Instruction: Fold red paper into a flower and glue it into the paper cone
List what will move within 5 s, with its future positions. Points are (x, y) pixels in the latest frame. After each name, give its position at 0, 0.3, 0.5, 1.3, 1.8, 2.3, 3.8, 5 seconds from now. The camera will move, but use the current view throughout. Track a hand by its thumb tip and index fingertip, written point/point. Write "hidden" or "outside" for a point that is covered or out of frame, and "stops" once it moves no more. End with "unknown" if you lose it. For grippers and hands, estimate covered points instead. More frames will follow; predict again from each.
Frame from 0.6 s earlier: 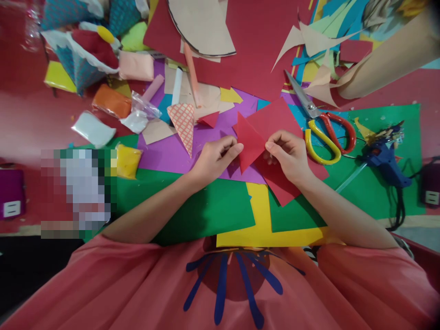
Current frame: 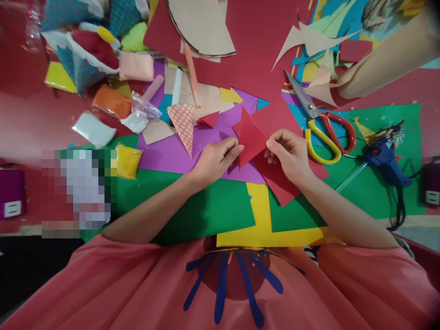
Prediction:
small folded red paper: (250, 138) (252, 136) (252, 136) (255, 134) (255, 133) (257, 130) (248, 139) (246, 144)
left hand: (243, 145)/(230, 157) (248, 145)/(233, 157) (248, 144)/(233, 158) (246, 148)/(235, 161) (249, 150)/(234, 158) (247, 149)/(237, 160) (245, 147)/(228, 160) (241, 147)/(242, 128)
right hand: (263, 137)/(269, 148) (265, 136)/(271, 146) (266, 136)/(271, 146) (269, 133)/(275, 145) (269, 134)/(274, 144) (274, 129)/(277, 141) (265, 141)/(269, 149) (261, 143)/(267, 151)

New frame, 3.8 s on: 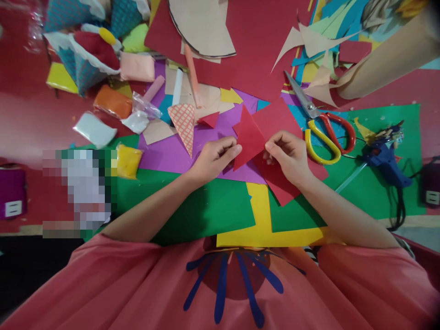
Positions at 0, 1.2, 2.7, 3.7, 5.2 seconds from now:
left hand: (245, 147)/(228, 160) (241, 147)/(242, 128) (245, 157)/(244, 120) (244, 145)/(241, 136) (245, 152)/(242, 127)
right hand: (265, 141)/(269, 149) (261, 143)/(266, 151) (259, 147)/(268, 154) (258, 147)/(259, 121) (254, 153)/(261, 156)

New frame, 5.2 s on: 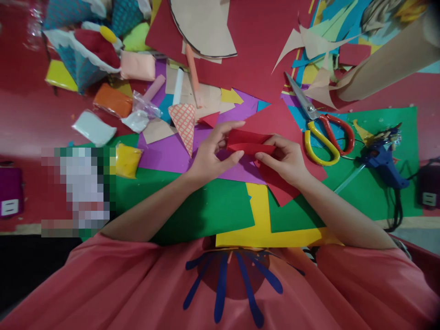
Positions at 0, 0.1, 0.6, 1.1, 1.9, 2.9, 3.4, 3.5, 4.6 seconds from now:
small folded red paper: (250, 145) (250, 147) (249, 149) (249, 150) (249, 151) (248, 151) (250, 163) (250, 169) (252, 156)
left hand: (245, 153)/(243, 127) (244, 152)/(243, 124) (243, 153)/(247, 139) (242, 147)/(243, 136) (245, 145)/(248, 138) (243, 145)/(248, 139) (242, 157)/(252, 151) (242, 162)/(253, 152) (250, 150)/(237, 160)
right hand: (254, 153)/(261, 156) (253, 154)/(260, 154) (255, 151)/(258, 143) (255, 149)/(258, 146) (254, 149)/(256, 146) (254, 150)/(255, 146) (252, 158)/(255, 164) (251, 164)/(255, 169) (254, 153)/(264, 159)

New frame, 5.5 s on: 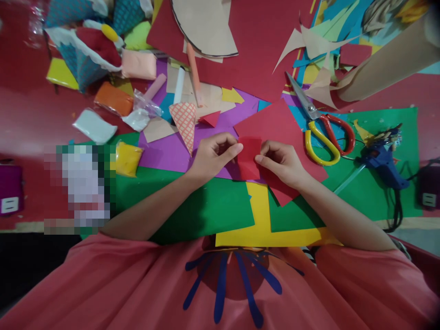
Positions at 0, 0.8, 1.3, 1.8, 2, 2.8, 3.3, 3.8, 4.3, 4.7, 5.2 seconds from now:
small folded red paper: (249, 158) (247, 160) (254, 150) (257, 148) (257, 146) (257, 141) (258, 142) (250, 142) (246, 143) (246, 146) (245, 153)
left hand: (247, 143)/(233, 154) (242, 139)/(232, 150) (249, 150)/(234, 162) (257, 152)/(233, 164) (257, 153)/(236, 164) (254, 150)/(236, 164) (250, 151)/(230, 162) (242, 145)/(232, 159) (248, 142)/(227, 159) (249, 142)/(233, 163) (239, 135)/(229, 153)
right hand: (252, 157)/(260, 162) (250, 160)/(260, 164) (257, 150)/(268, 157) (259, 146)/(268, 155) (259, 146)/(268, 153) (262, 141)/(271, 147) (261, 141)/(271, 147) (255, 149)/(262, 155) (249, 159)/(261, 170) (248, 162)/(261, 172) (248, 166)/(267, 174)

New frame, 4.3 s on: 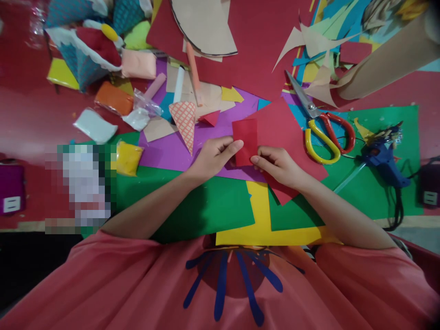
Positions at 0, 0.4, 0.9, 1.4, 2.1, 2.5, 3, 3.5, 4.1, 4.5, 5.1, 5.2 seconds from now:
small folded red paper: (246, 142) (245, 145) (244, 152) (245, 152) (244, 149) (251, 154) (256, 156) (251, 154) (242, 140) (253, 136) stops
left hand: (248, 140)/(227, 158) (248, 140)/(233, 161) (239, 134)/(228, 152) (239, 132)/(230, 142) (238, 128)/(229, 138) (245, 138)/(236, 143) (253, 166)/(255, 146) (250, 154)/(249, 142) (241, 138)/(234, 124) (228, 131)/(229, 109) (246, 151)/(241, 146) (243, 150)/(241, 146)
right hand: (248, 157)/(261, 169) (248, 160)/(261, 171) (247, 165)/(267, 173) (259, 149)/(264, 167) (254, 154)/(261, 167) (255, 155)/(255, 160) (250, 157)/(262, 165) (251, 153)/(252, 157) (270, 148)/(252, 135) (265, 144)/(262, 140) (262, 151)/(264, 144) (262, 152)/(263, 145)

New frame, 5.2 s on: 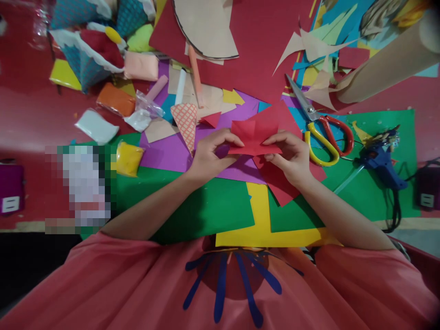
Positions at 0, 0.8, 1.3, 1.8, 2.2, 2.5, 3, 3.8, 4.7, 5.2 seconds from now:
small folded red paper: (254, 138) (250, 147) (252, 155) (251, 159) (250, 158) (250, 159) (249, 159) (253, 154) stops
left hand: (244, 151)/(242, 148) (246, 148)/(243, 129) (245, 155)/(250, 146) (247, 158)/(252, 153) (244, 154)/(252, 149) (244, 153)/(252, 152) (244, 152)/(252, 152) (253, 160)/(249, 152) (251, 153)/(236, 157) (246, 149)/(234, 152)
right hand: (262, 154)/(264, 147) (257, 150)/(262, 131) (254, 152)/(255, 155) (253, 156)/(253, 159) (253, 155)/(253, 160) (253, 156)/(254, 159) (254, 158)/(254, 160) (255, 154)/(263, 162) stops

